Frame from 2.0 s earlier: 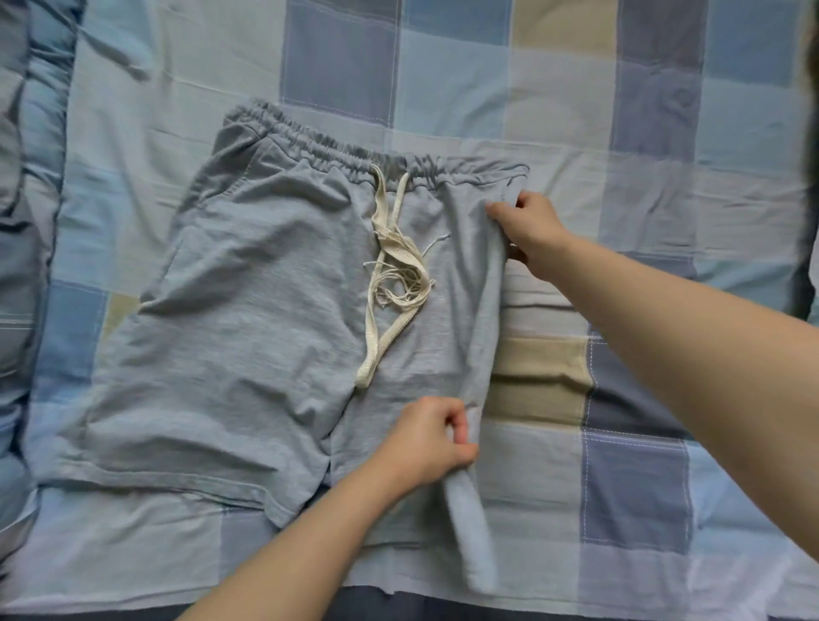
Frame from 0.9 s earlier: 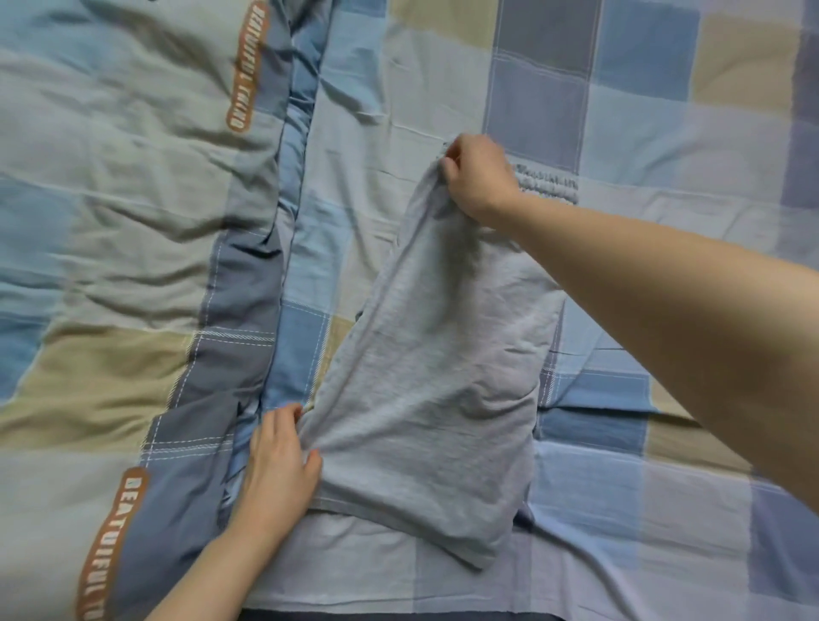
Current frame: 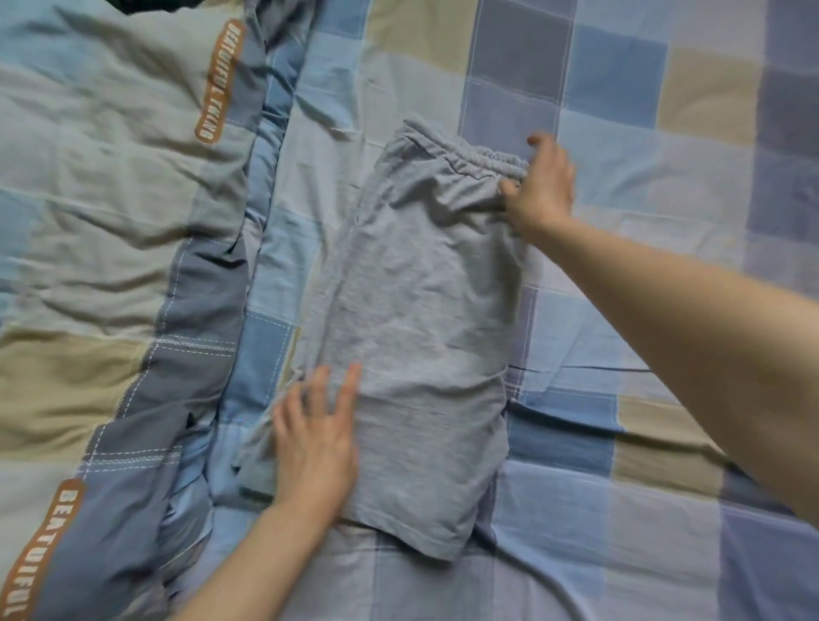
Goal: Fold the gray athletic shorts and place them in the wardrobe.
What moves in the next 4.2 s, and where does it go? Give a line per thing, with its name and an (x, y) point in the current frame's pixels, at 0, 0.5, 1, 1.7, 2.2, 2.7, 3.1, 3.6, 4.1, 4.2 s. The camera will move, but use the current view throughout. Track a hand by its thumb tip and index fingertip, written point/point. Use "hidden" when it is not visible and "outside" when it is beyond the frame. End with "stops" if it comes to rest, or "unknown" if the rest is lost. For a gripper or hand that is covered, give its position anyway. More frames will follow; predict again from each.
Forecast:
gray athletic shorts: (409, 339) (412, 334) (409, 328) (400, 318) (416, 320) (428, 371) (431, 370) (440, 334) stops
left hand: (333, 455)/(346, 378) (477, 493)/(485, 450) (431, 493)/(445, 478) (264, 413)/(302, 392) (308, 402)/(329, 392) (331, 482)/(361, 461) (340, 487)/(377, 474) (359, 402)/(338, 420) (345, 418)/(328, 435) (342, 423)/(327, 419)
right hand: (508, 177)/(534, 141) (490, 387)/(486, 389) (470, 424)/(493, 421) (436, 439)/(409, 417) (461, 447)/(441, 429) (522, 492)/(481, 474) (518, 481)/(506, 480) (524, 386)/(518, 405) (514, 413)/(510, 409) (515, 420)/(512, 417)

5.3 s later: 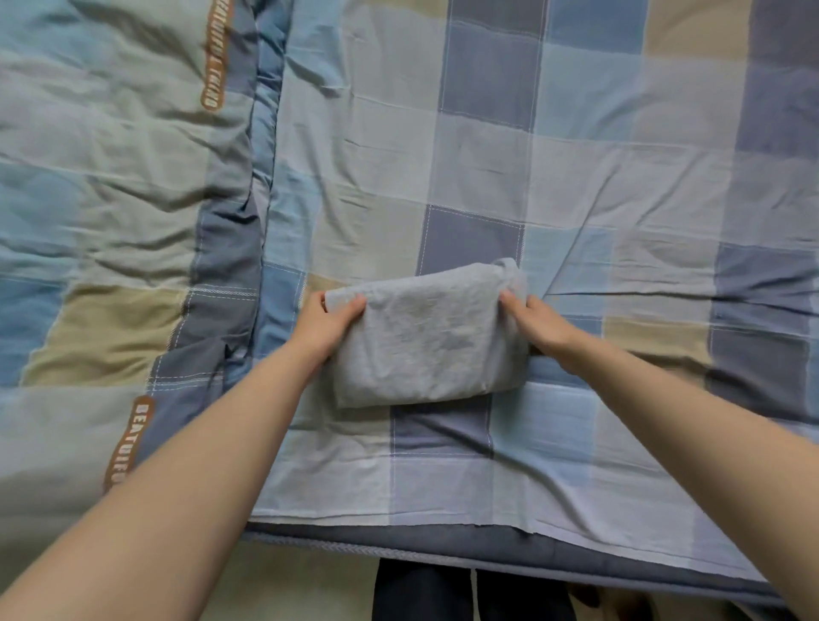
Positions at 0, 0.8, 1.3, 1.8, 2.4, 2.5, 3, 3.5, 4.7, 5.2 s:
gray athletic shorts: (429, 335) (428, 374) outside outside hidden hidden hidden hidden hidden hidden
left hand: (362, 299)/(342, 296) (358, 316)/(361, 343) (541, 547)/(518, 539) unknown
right hand: (501, 294)/(502, 310) (516, 341)/(491, 368) outside unknown

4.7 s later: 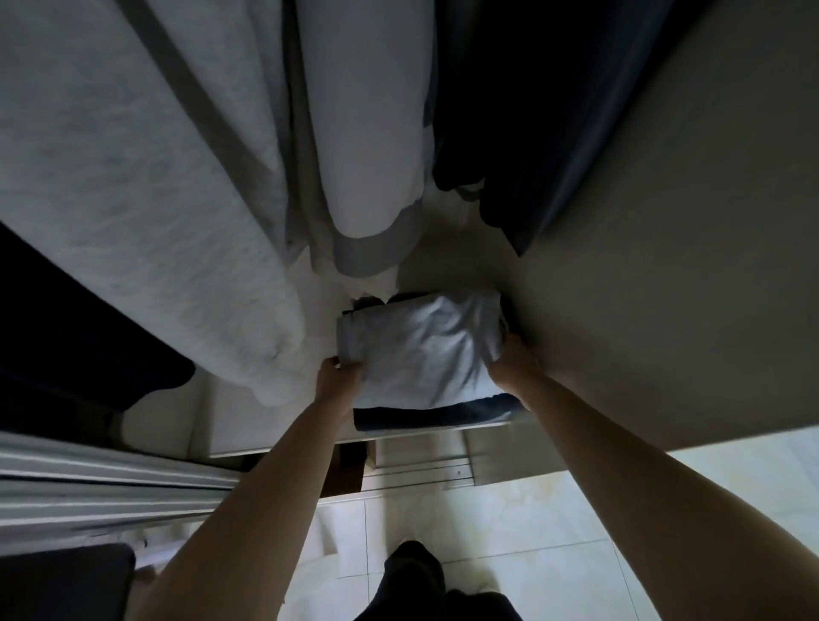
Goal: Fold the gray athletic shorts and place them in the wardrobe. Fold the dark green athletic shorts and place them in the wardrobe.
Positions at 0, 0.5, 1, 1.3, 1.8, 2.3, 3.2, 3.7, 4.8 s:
left hand: (358, 365)/(351, 359) (340, 424)/(333, 401) outside outside unknown
right hand: (486, 359)/(505, 333) (479, 391)/(492, 374) (488, 597)/(467, 558) outside unknown

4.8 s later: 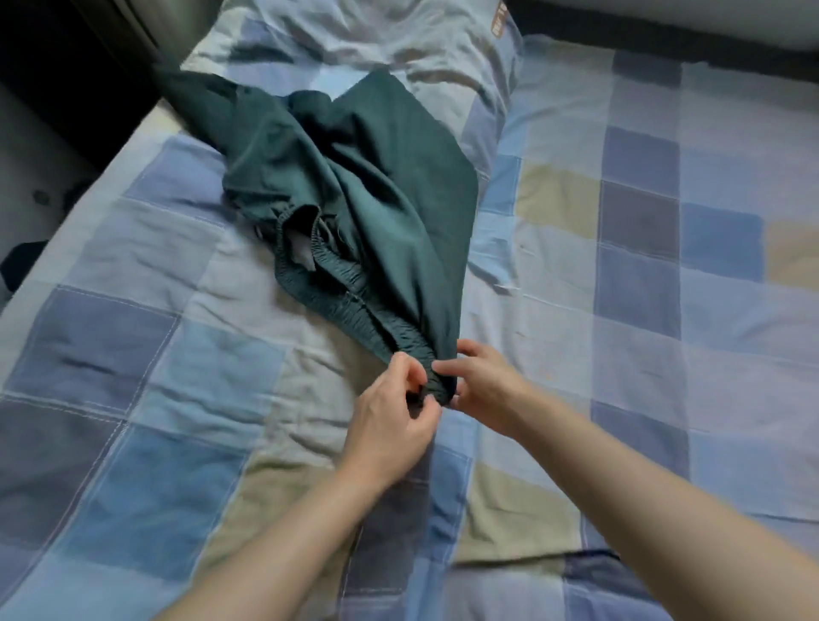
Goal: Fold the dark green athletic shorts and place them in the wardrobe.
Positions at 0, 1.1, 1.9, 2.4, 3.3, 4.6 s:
dark green athletic shorts: (358, 211) outside hidden hidden hidden (700, 586)
left hand: (431, 396)/(424, 383) (374, 509)/(395, 509) unknown
right hand: (431, 370)/(429, 348) outside unknown

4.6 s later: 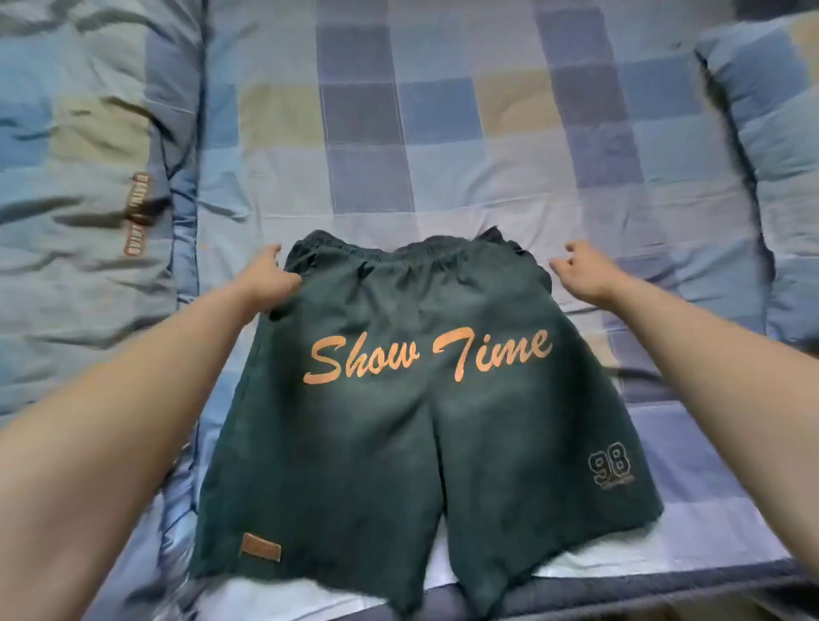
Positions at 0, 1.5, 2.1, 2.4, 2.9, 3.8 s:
dark green athletic shorts: (425, 397) (434, 401) (424, 400) (420, 397) (419, 395) (336, 430)
left hand: (299, 284)/(286, 256) (392, 610)/(331, 603) (605, 476)/(626, 427) (605, 456)/(606, 430) (617, 450)/(609, 461) (250, 559)/(249, 551)
right hand: (551, 261)/(569, 251) (570, 585)/(570, 571) (661, 481)/(673, 486) (571, 318)/(579, 324) (523, 280)/(525, 275) (291, 269)/(293, 272)

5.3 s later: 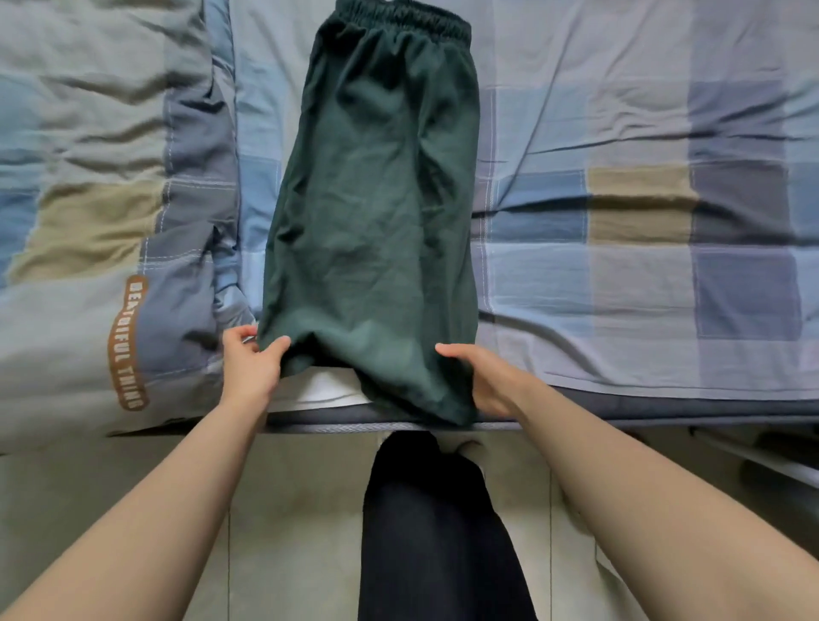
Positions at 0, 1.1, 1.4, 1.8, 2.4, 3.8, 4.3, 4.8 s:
dark green athletic shorts: (377, 218) (405, 269) (409, 266) (409, 266) (401, 252) (399, 188) (399, 194) (427, 321)
left hand: (285, 337)/(259, 330) (305, 416)/(307, 413) (284, 437)/(270, 413) (494, 350)/(495, 334) (456, 368)/(454, 368) (304, 257)/(304, 274) (297, 272)/(297, 292) (316, 412)/(297, 404)
right hand: (434, 351)/(420, 358) (499, 426)/(497, 425) (531, 421)/(545, 431) (513, 301)/(510, 310) (508, 337)/(466, 324) (484, 258)/(481, 277) (484, 277)/(487, 290) (532, 392)/(543, 389)

